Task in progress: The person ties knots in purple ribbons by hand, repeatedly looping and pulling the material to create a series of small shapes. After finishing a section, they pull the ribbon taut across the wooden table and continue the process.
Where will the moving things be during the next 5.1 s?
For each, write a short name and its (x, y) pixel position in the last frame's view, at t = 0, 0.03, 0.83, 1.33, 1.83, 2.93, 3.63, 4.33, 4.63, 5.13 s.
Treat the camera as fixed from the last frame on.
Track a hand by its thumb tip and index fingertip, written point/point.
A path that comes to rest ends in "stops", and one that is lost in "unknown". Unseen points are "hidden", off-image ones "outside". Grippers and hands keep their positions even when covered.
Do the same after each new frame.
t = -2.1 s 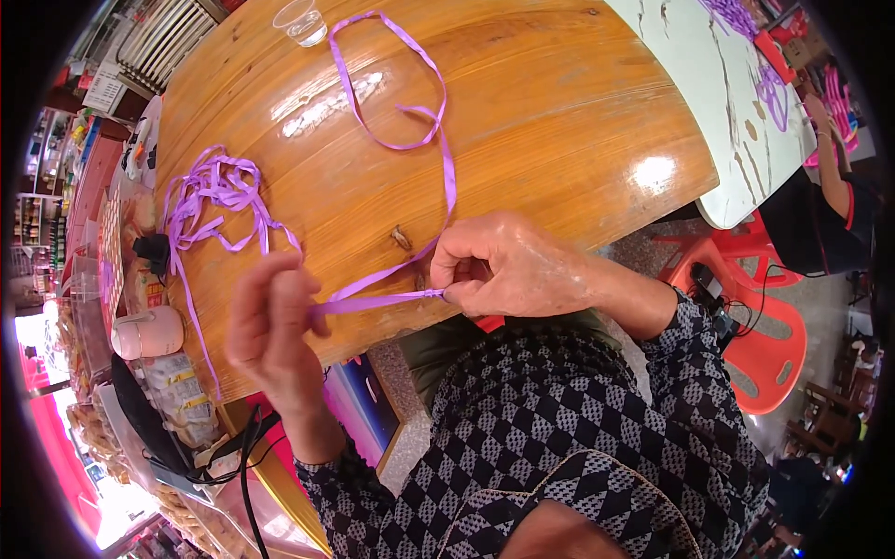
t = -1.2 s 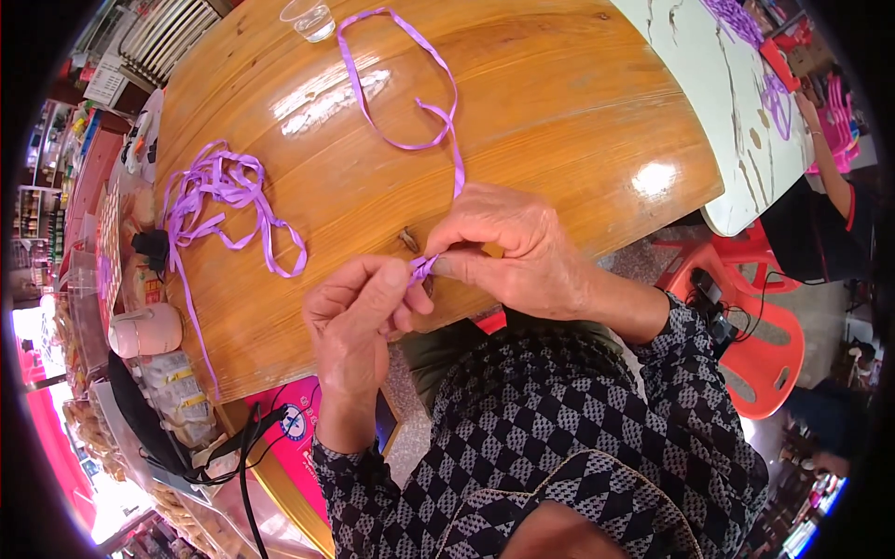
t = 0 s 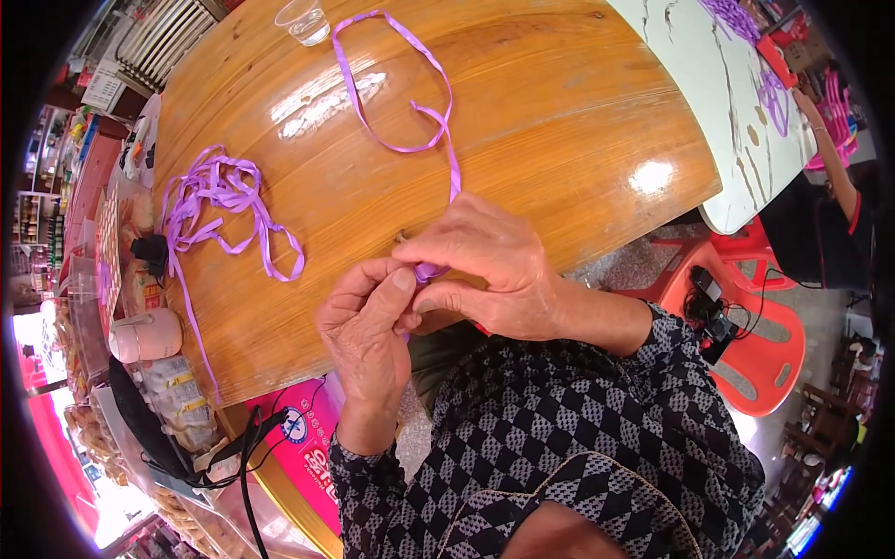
left hand: (397, 271)/(402, 263) (396, 273)/(402, 264) (418, 289)/(420, 284) (414, 278)/(420, 278) (411, 267)/(416, 273) (384, 268)/(393, 268) (417, 286)/(418, 281) (427, 291)/(429, 285) (415, 282)/(418, 275) (420, 285)/(414, 277)
right hand: (425, 297)/(406, 248) (426, 297)/(408, 251) (440, 296)/(427, 258) (452, 277)/(438, 260) (447, 274)/(450, 269) (428, 297)/(415, 255) (439, 287)/(432, 272) (451, 291)/(433, 261) (452, 288)/(437, 252) (449, 277)/(450, 265)

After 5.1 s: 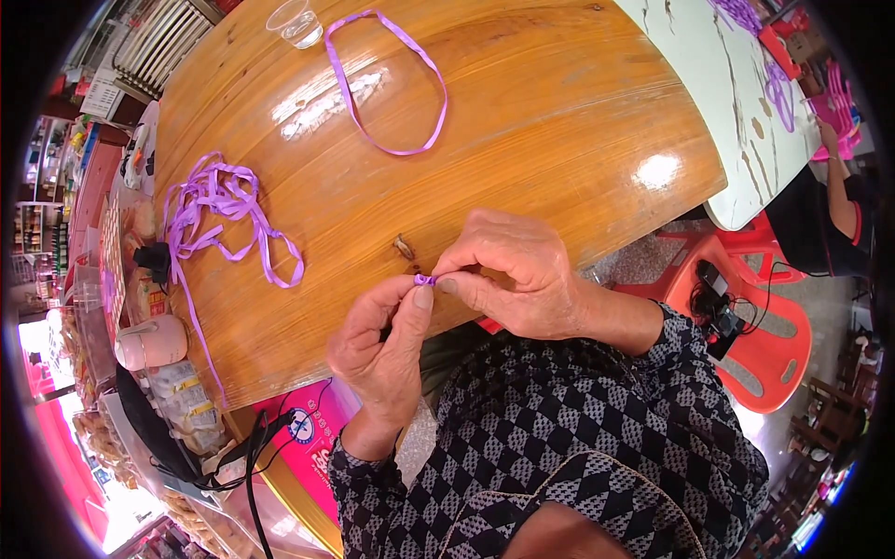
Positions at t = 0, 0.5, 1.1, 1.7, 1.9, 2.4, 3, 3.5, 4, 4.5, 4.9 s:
purple ribbon: (425, 281) (433, 283) (438, 288) (441, 296) (428, 291) (436, 291) (438, 286) (439, 297) (441, 285) stops
left hand: (418, 291)/(412, 283) (426, 298)/(423, 283) (430, 298)/(426, 284) (425, 302)/(428, 293) (415, 297)/(409, 289) (428, 296)/(418, 293) (427, 302)/(419, 288) (426, 303)/(425, 296) (427, 299)/(422, 299) (433, 294)/(434, 291) (432, 294)/(432, 291)
right hand: (447, 283)/(448, 272) (459, 274)/(452, 274) (452, 282)/(441, 265) (448, 319)/(427, 287) (449, 299)/(437, 275) (452, 291)/(450, 290) (455, 270)/(445, 245) (462, 300)/(458, 284) (465, 287)/(453, 263) (449, 272)/(454, 264) (458, 286)/(445, 266)

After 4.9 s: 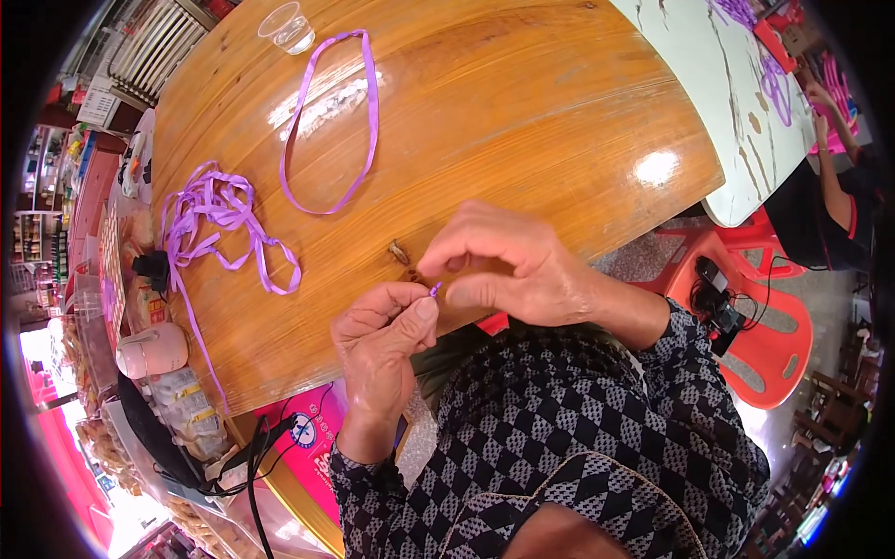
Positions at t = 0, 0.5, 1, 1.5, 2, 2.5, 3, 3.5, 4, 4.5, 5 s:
purple ribbon: (434, 291) (439, 313) (446, 305) (453, 297) (426, 268) (418, 329) (429, 219) (442, 211) (466, 353) (424, 341) (421, 325)
left hand: (427, 299)/(428, 296) (432, 316)/(429, 315) (437, 313)/(438, 309) (451, 338)/(443, 322) (396, 336)/(401, 331) (404, 308)/(436, 332) (254, 328)/(263, 355) (209, 338)/(218, 359) (225, 313)/(230, 300) (378, 292)/(380, 261) (398, 290)/(383, 262)
right hand: (453, 291)/(439, 271) (459, 299)/(449, 298) (453, 300)/(445, 299) (506, 233)/(486, 235) (574, 109)/(565, 87) (442, 327)/(421, 312) (639, 119)/(633, 111) (698, 106)/(693, 102) (653, 82)/(641, 72) (463, 218)/(451, 212) (436, 288)/(416, 270)

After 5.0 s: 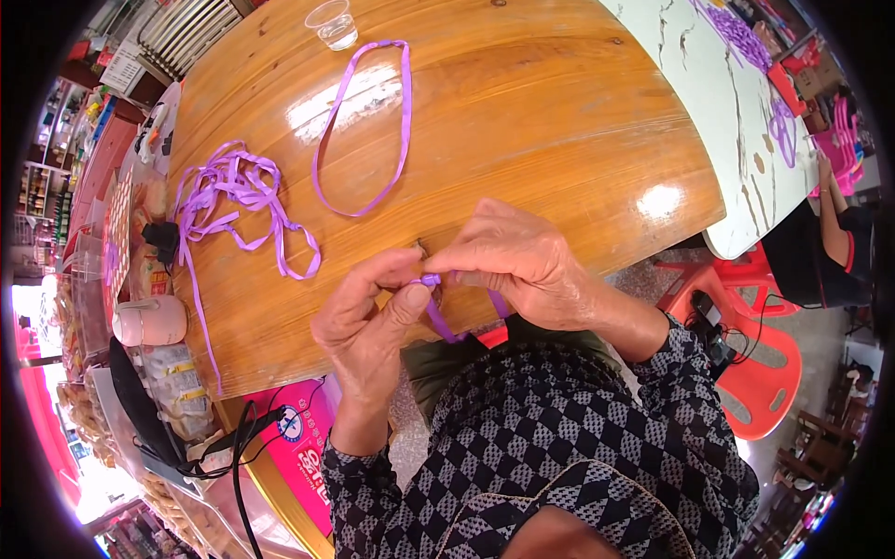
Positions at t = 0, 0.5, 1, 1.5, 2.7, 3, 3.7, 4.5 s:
purple ribbon: (441, 319) (460, 310) (458, 311) (453, 304) (452, 296) (451, 297) (453, 304) (446, 292)
left hand: (422, 284)/(409, 256) (430, 290)/(423, 261) (435, 291)/(430, 273) (442, 295)/(441, 285) (442, 300)/(441, 289) (442, 298)/(437, 293) (449, 303)/(441, 301) (435, 289)/(436, 287)
right hand: (458, 285)/(443, 265) (461, 282)/(455, 265) (469, 286)/(469, 274) (464, 283)/(462, 271) (464, 296)/(472, 289) (463, 296)/(472, 293) (468, 300)/(481, 301) (454, 295)/(455, 279)

